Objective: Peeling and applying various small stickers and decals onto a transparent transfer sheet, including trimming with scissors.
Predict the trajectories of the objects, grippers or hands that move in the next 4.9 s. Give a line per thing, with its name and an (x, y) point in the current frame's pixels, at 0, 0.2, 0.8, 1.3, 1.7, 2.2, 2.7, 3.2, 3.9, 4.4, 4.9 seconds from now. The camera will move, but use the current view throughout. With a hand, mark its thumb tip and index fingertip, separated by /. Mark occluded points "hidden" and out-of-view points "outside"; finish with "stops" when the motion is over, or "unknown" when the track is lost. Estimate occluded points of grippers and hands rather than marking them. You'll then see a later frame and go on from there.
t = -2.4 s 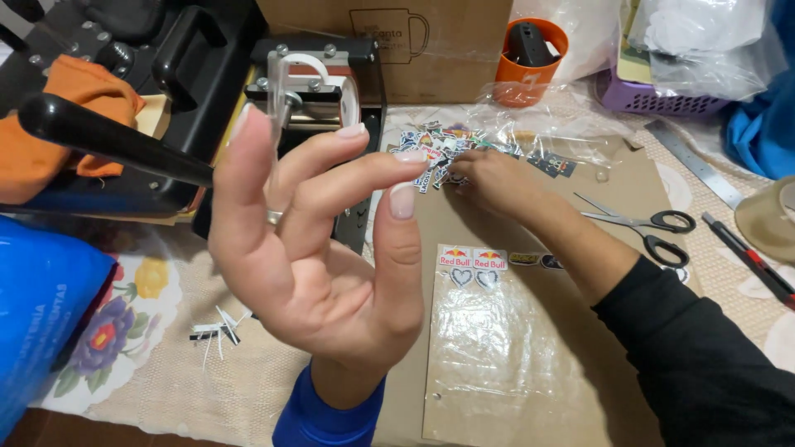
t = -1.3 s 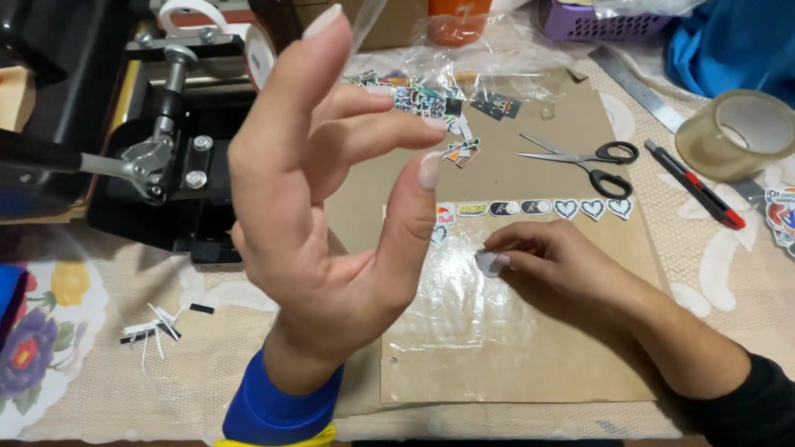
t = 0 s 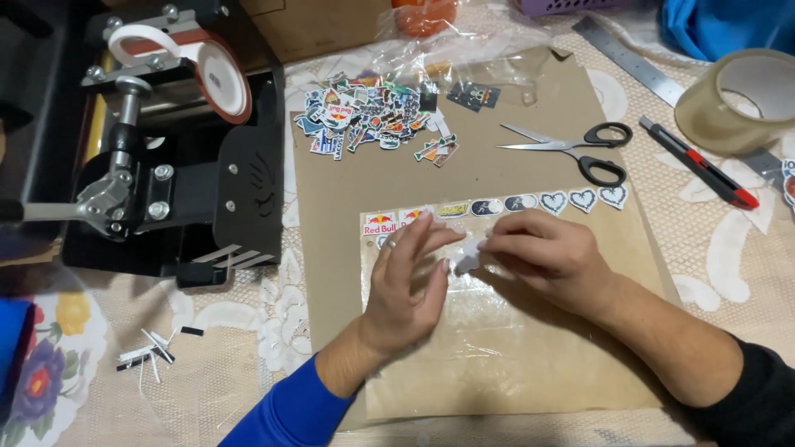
black and white heart sticker: (472, 250) (477, 270) (471, 274) (474, 276) (474, 277) (479, 235) (449, 237) (446, 236) (443, 241) (435, 239) (432, 242)
left hand: (445, 265)/(427, 214) (452, 279)/(441, 270) (460, 297)/(444, 289) (454, 293)/(441, 279) (462, 292)/(418, 264) (406, 247)/(356, 184) (424, 263)/(414, 200) (430, 266)/(429, 207) (425, 254)/(428, 226) (421, 253)/(397, 201) (424, 248)/(420, 234)
right hand: (494, 254)/(483, 250) (505, 282)/(490, 285) (498, 290)/(490, 290) (496, 302)/(492, 288) (490, 311)/(491, 297) (494, 231)/(488, 221) (461, 231)/(456, 205) (457, 230)/(457, 201) (457, 226)/(449, 205) (452, 235)/(446, 236) (450, 244)/(441, 241)

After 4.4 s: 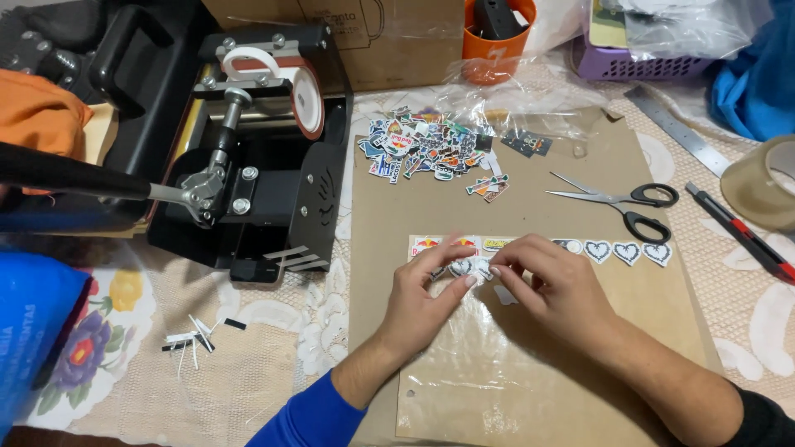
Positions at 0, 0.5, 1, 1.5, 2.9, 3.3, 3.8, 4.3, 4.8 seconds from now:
black-handled scissors: (615, 201) (615, 201) (615, 201) (619, 190) (552, 301) (560, 293) (557, 283) (563, 263) (610, 214)
left hand: (469, 280)/(452, 229) (473, 277)/(471, 263) (461, 270)/(458, 247) (431, 250)/(430, 239) (522, 256)/(522, 252) (508, 249)/(516, 239) (558, 298)/(537, 258) (531, 331)/(522, 266) (507, 381)/(514, 309)
right hand: (500, 268)/(494, 268) (496, 276)/(488, 272) (657, 216)/(608, 190) (650, 212)/(630, 189) (521, 344)/(548, 330) (521, 327)/(553, 318) (544, 293)/(561, 286) (562, 284)/(567, 259) (635, 238)/(605, 199)

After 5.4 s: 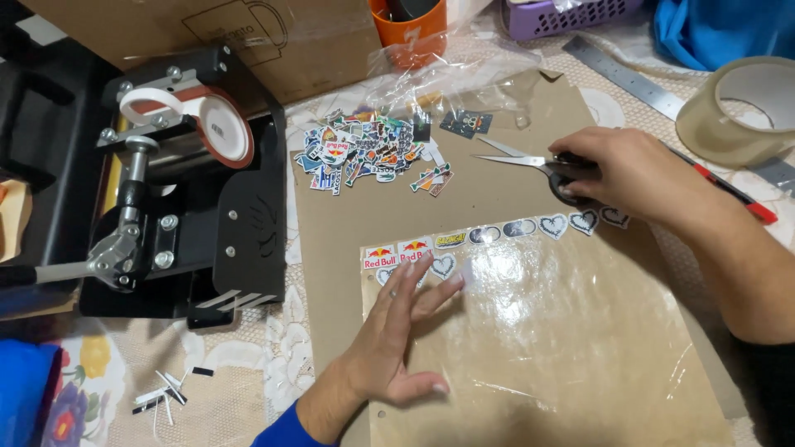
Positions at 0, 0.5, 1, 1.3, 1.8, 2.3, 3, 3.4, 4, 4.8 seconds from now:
black-handled scissors: (547, 163) (542, 156) (542, 156) (542, 156) (542, 156) (542, 156) (540, 159) (538, 160) (486, 286) (453, 276)
dark butterfly sticker with white backing: (468, 290) (474, 297) (478, 259) (469, 243) (466, 248) stops
left hand: (451, 390)/(419, 276) (450, 436)/(409, 326) (450, 405)/(398, 306) (464, 352)/(422, 256) (473, 355)/(449, 259) (477, 352)/(451, 257) (419, 282)/(423, 278) (407, 277)/(415, 269) (418, 233)/(430, 225) (429, 233)/(437, 222)
right hand: (574, 191)/(554, 149) (479, 294)/(453, 291) (488, 250)/(485, 256) (480, 238)/(479, 243) (477, 244)/(474, 241) (480, 245)/(477, 244) (585, 170)/(556, 151) (573, 176)/(548, 152) (511, 345)/(523, 287) (499, 329)/(507, 282)

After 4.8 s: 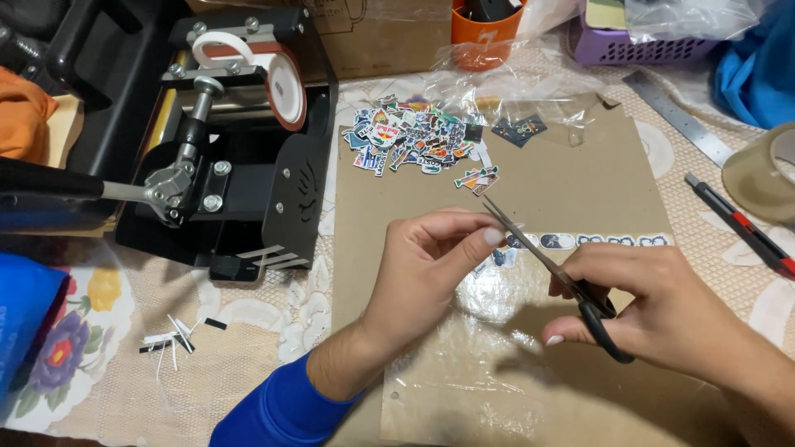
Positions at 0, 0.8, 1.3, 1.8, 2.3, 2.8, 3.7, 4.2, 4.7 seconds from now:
black-handled scissors: (565, 281) (546, 273) (544, 239) (577, 174) (592, 175) stops
left hand: (500, 237)/(508, 228) (482, 230)/(478, 172) (416, 206)/(388, 151) (164, 235)/(68, 175) (64, 301)/outside (31, 306)/outside (55, 296)/outside (58, 291)/outside (47, 289)/outside
right hand: (547, 344)/(560, 300) (541, 284)/(562, 271) (562, 266)/(561, 237) (581, 177)/(560, 167) (385, 160)/(392, 133) (387, 156)/(391, 121) (404, 157)/(397, 151) (411, 184)/(404, 171) (389, 212)/(395, 191)

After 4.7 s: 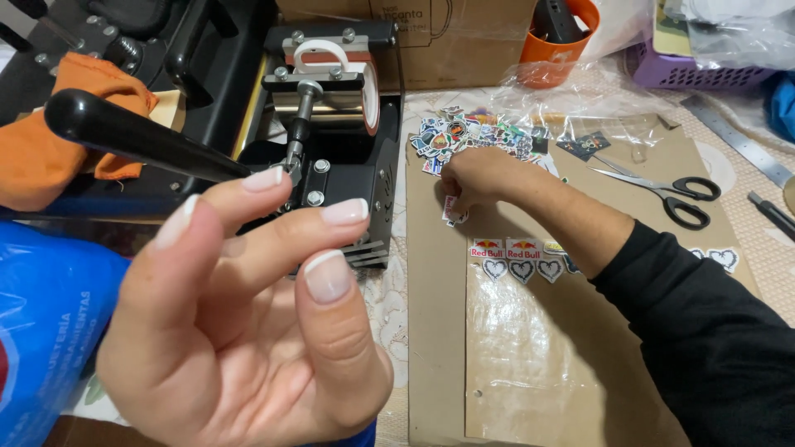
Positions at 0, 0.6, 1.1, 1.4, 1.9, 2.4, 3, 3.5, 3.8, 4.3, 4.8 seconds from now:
rounded pale picture sticker: hidden hidden hidden hidden hidden hidden (446, 133) (659, 313) (745, 383) (753, 370) (749, 372)
small black cup-shaped sticker: hidden hidden (464, 206) (462, 208) (488, 227) stops
left hand: (326, 254)/(188, 212) (311, 249)/(172, 200) (329, 247)/(203, 200) (327, 241)/(196, 196) (351, 249)/(234, 209) (317, 263)/(177, 216) (341, 278)/(220, 243) (665, 343)/(695, 314) (713, 416)/(766, 406) (717, 402)/(780, 399) (678, 379)/(761, 368)
right hand: (453, 217)/(458, 197) (488, 199)/(466, 195) (470, 220)/(463, 200) (460, 210)/(461, 206) (470, 172)/(465, 166) (435, 155)/(445, 141) (449, 142)/(462, 136) (689, 327)/(683, 323) (758, 419)/(728, 396) (788, 435)/(740, 400) (791, 434)/(740, 404)

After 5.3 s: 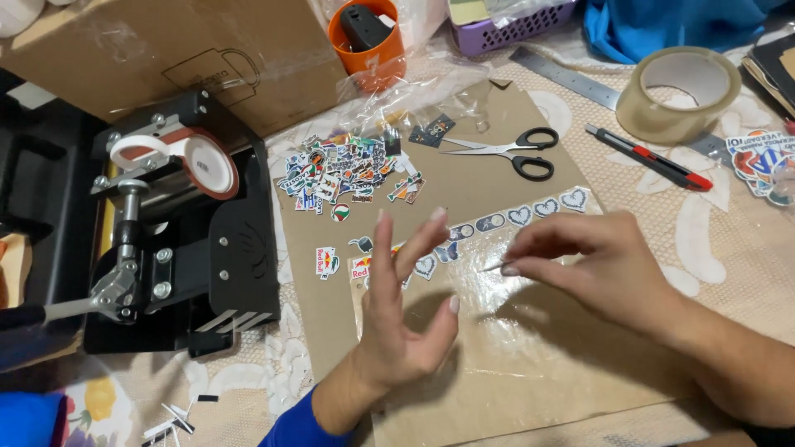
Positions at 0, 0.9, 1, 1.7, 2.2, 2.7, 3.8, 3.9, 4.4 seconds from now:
rounded pale picture sticker: (496, 267) (473, 249) (472, 248) (463, 249) stops
left hand: (453, 301)/(387, 221) (449, 270)/(450, 220) (449, 272)/(455, 223) (440, 266)/(450, 227) (444, 266)/(456, 228) (447, 266)/(460, 229) (453, 251)/(448, 237) (451, 249)/(449, 241) (438, 244)/(444, 237)
right hand: (510, 273)/(510, 262) (473, 245)/(465, 215) (473, 246)/(466, 214) (471, 241)/(462, 231) (474, 242)/(466, 234) (474, 240)/(474, 238) (471, 241)/(468, 239) (469, 242)/(467, 240) (531, 160)/(512, 134)

